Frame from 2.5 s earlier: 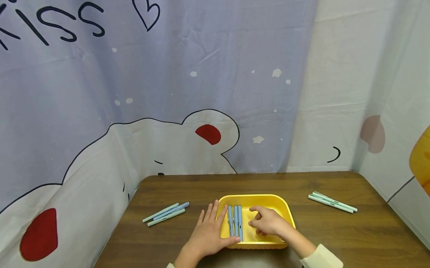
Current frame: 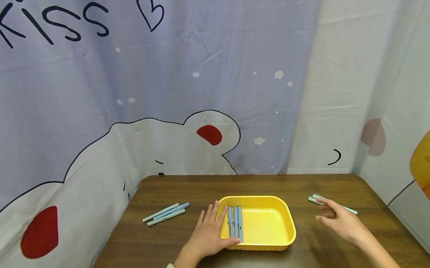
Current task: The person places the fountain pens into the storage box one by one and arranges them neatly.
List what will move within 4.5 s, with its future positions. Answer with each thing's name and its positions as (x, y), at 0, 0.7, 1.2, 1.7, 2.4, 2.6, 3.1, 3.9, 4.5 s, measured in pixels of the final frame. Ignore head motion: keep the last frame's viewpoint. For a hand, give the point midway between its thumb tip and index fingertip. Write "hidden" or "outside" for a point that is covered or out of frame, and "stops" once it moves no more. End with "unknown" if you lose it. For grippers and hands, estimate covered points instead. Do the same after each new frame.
right hand: (311, 206) (322, 205) (324, 204) (321, 204) (321, 204) (321, 205) (322, 204) (321, 208) (321, 208)

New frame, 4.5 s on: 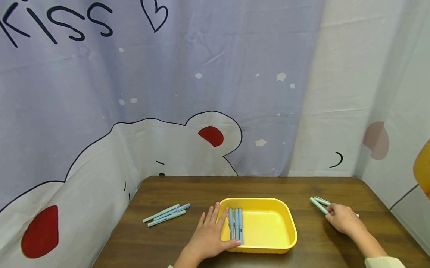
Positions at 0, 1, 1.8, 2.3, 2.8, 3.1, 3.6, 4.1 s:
light green fountain pen: (327, 213) (315, 213) (306, 214) (297, 214) (290, 216) (285, 217) (278, 219) (272, 220)
right hand: (322, 211) (308, 207) (301, 201) (291, 203) (285, 204) (280, 205) (273, 207) (267, 209)

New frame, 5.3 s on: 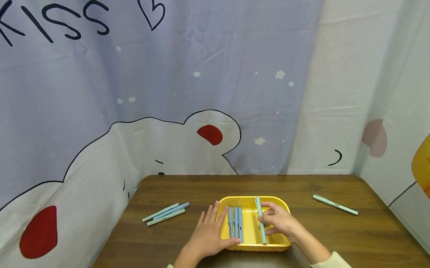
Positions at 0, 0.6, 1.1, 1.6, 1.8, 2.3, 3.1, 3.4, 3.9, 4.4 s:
light green fountain pen: (261, 220) (257, 221) (255, 222) (252, 223) (251, 222) (248, 224) stops
right hand: (256, 210) (253, 211) (250, 214) (248, 214) (247, 215) (244, 216) (243, 219) stops

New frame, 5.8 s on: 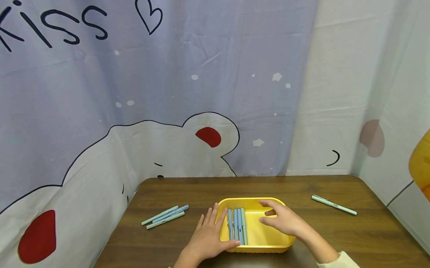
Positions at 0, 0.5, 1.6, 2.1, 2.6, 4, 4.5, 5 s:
right hand: (255, 210) (273, 202) (302, 202) (310, 202) (316, 201) (325, 202) (324, 206) (324, 201)

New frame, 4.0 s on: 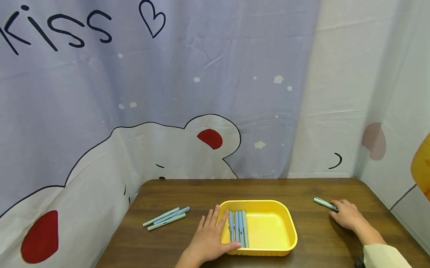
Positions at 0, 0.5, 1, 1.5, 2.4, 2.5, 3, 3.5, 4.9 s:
light green fountain pen: (335, 208) (333, 211) (330, 207) (325, 203) (308, 206) (306, 207) (296, 212) (286, 216) (265, 222)
right hand: (327, 205) (326, 209) (326, 204) (314, 199) (298, 200) (296, 200) (288, 201) (278, 206) (259, 212)

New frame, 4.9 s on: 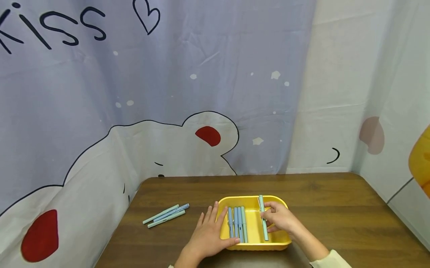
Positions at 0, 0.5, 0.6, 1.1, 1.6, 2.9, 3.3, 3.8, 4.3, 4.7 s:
light green fountain pen: (263, 218) (259, 220) (258, 221) (254, 221) (253, 222) (250, 224) stops
right hand: (258, 209) (253, 212) (253, 213) (249, 215) (247, 217) (245, 219) (246, 219) (252, 212) (263, 206) (271, 207)

